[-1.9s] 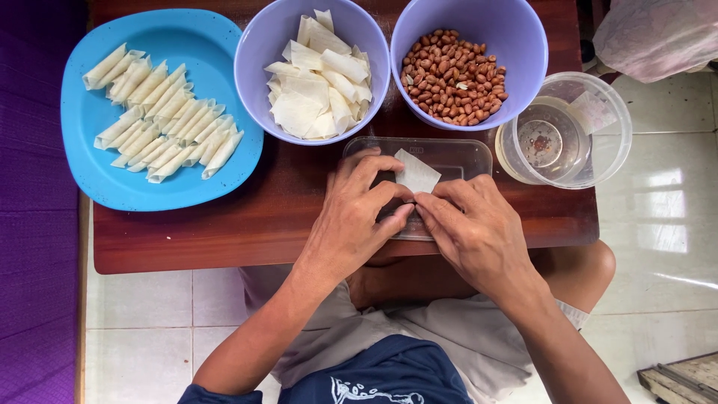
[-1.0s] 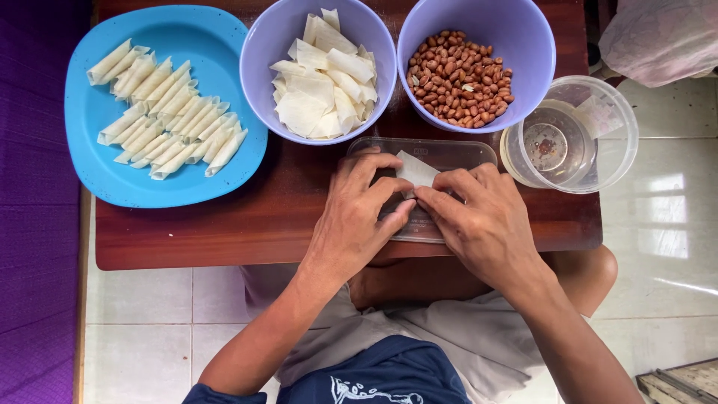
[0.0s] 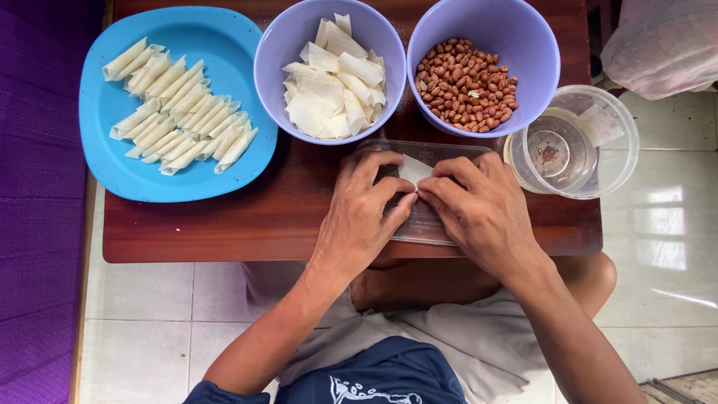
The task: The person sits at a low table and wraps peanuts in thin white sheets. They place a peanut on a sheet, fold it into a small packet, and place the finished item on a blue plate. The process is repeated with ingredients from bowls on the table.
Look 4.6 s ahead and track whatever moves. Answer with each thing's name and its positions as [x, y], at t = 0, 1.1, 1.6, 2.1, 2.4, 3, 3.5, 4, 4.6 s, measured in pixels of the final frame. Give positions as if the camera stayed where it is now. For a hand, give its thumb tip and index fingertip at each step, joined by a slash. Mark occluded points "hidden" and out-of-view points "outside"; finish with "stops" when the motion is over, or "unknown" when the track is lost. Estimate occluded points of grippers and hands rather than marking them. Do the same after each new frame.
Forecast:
thin white wrapper sheet (roll): [414, 173] [412, 170] [409, 171] [406, 171] [404, 170] [396, 169] [404, 198] [335, 245] [86, 209]
left hand: [415, 194]/[409, 190] [410, 188]/[406, 184] [408, 186]/[404, 184] [406, 185]/[402, 178] [403, 183]/[400, 179] [382, 175]/[392, 164] [402, 211]/[395, 201] [334, 255]/[333, 236] [107, 216]/[99, 200]
right hand: [424, 189]/[423, 184] [431, 191]/[419, 183] [424, 186]/[415, 180] [422, 180]/[415, 174] [417, 178]/[411, 172] [409, 165]/[406, 165] [412, 202]/[400, 209] [342, 245]/[337, 263] [141, 196]/[98, 204]

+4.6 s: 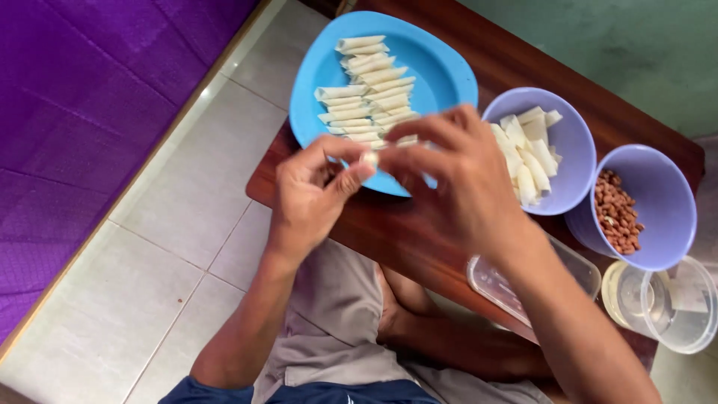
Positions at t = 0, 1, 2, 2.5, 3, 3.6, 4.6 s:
thin white wrapper sheet (roll): [370, 159] [341, 81] [348, 106] stops
thin white wrapper sheet (roll): hidden hidden [543, 132] [572, 169] [595, 168] [592, 168] [624, 159]
left hand: [374, 172]/[370, 156] [333, 70]/[319, 100] [586, 90]/[578, 91] [552, 158]/[580, 144] [563, 146]/[561, 146] [561, 145]/[590, 131] [575, 156]/[611, 117]
right hand: [404, 171]/[380, 161] [359, 88]/[348, 87] [534, 168]/[530, 147] [590, 178]/[580, 157] [622, 173]/[616, 162] [613, 188]/[596, 172] [637, 172]/[634, 158]

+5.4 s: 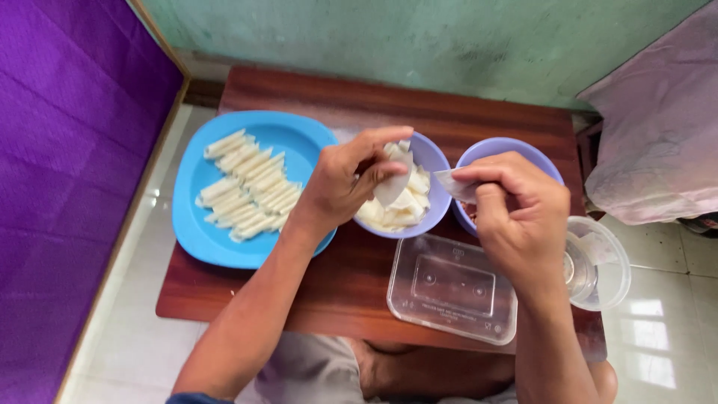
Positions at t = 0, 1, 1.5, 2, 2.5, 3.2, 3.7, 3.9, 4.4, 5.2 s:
thin white wrapper sheet (roll): [455, 183] [402, 165] [412, 175] [427, 174] [411, 186] [408, 190] [471, 279] [468, 292] [455, 268] [446, 282]
thin white wrapper sheet: [392, 182] hidden hidden [375, 176] hidden hidden hidden hidden hidden hidden
left hand: [404, 171]/[406, 133] [391, 167]/[401, 135] [400, 174]/[403, 131] [374, 159]/[377, 161] [398, 179]/[389, 184] [401, 178]/[407, 171] [426, 242]/[431, 231] [437, 277]/[446, 269] [431, 284]/[438, 272] [463, 170]/[470, 163]
right hand: [484, 188]/[458, 180] [417, 167]/[408, 174] [418, 174]/[418, 177] [429, 172]/[433, 144] [409, 197]/[417, 155] [439, 175]/[439, 145] [502, 283]/[481, 278] [495, 289]/[474, 271] [464, 283]/[464, 265] [468, 204]/[465, 185]

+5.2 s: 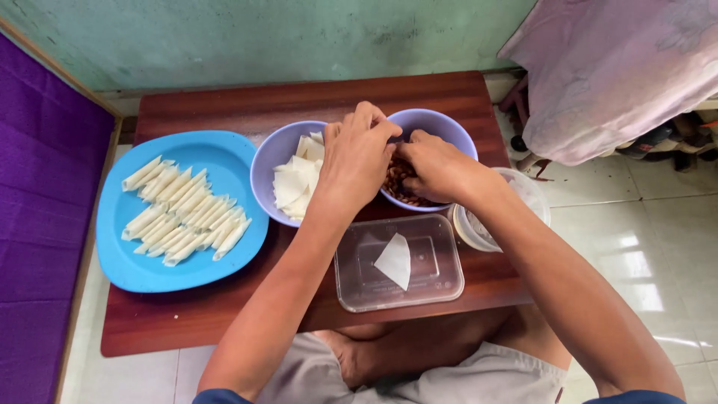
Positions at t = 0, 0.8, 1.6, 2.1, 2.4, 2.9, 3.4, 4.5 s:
reddish-brown peanut: hidden hidden hidden hidden [413, 175] [408, 274] [403, 280] hidden
left hand: [390, 149]/[396, 141] [384, 155]/[397, 147] [386, 153]/[397, 146] [387, 153]/[397, 147] [383, 152]/[393, 141] [403, 267]/[407, 260] [396, 284]/[397, 277] [393, 282]/[396, 276]
right hand: [409, 181]/[404, 162] [425, 180]/[418, 181] [424, 185]/[425, 178] [415, 189]/[422, 188] [422, 179]/[421, 173] [424, 287]/[409, 275] [411, 291]/[402, 277] [408, 285]/[403, 275]

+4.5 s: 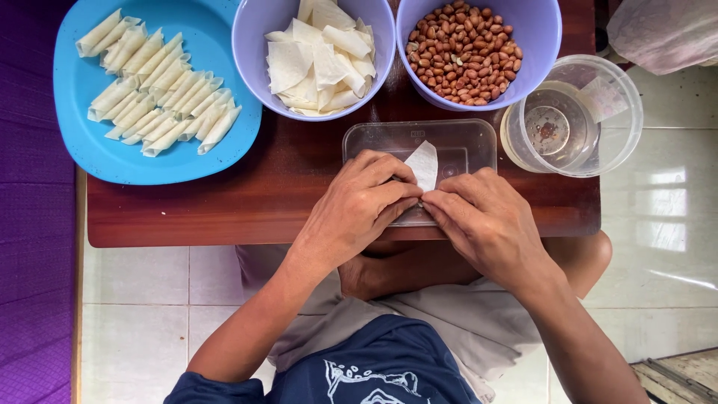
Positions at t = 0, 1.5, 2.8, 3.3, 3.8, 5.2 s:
right hand: [430, 206]/[426, 194] [438, 213]/[426, 208] [432, 199]/[429, 187] [428, 196]/[426, 192] [431, 201]/[428, 193] [428, 192]/[425, 178]

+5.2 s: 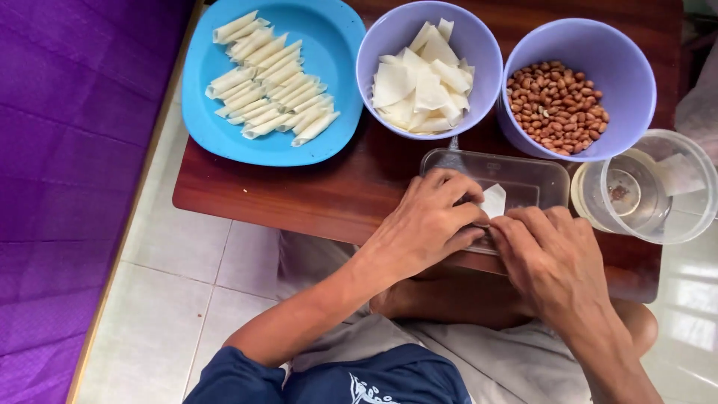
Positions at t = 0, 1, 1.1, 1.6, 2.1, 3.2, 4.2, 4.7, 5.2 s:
thin white wrapper sheet (roll): [492, 202] [496, 203] [496, 204] [495, 202] [494, 201] [497, 197] [490, 190] [486, 217] [437, 246]
left hand: [473, 234]/[477, 222] [483, 227]/[479, 223] [482, 226]/[478, 223] [482, 225]/[479, 222] [483, 220]/[482, 218] [484, 209]/[485, 202] [473, 206]/[480, 188] [488, 238]/[494, 225] [427, 267]/[440, 247]
right hand: [495, 230]/[495, 216] [495, 228]/[497, 226] [495, 230]/[494, 225] [499, 231]/[495, 223] [501, 227]/[496, 217] [495, 217]/[493, 201] [507, 195]/[499, 188] [494, 227]/[475, 251] [442, 264]/[443, 266]

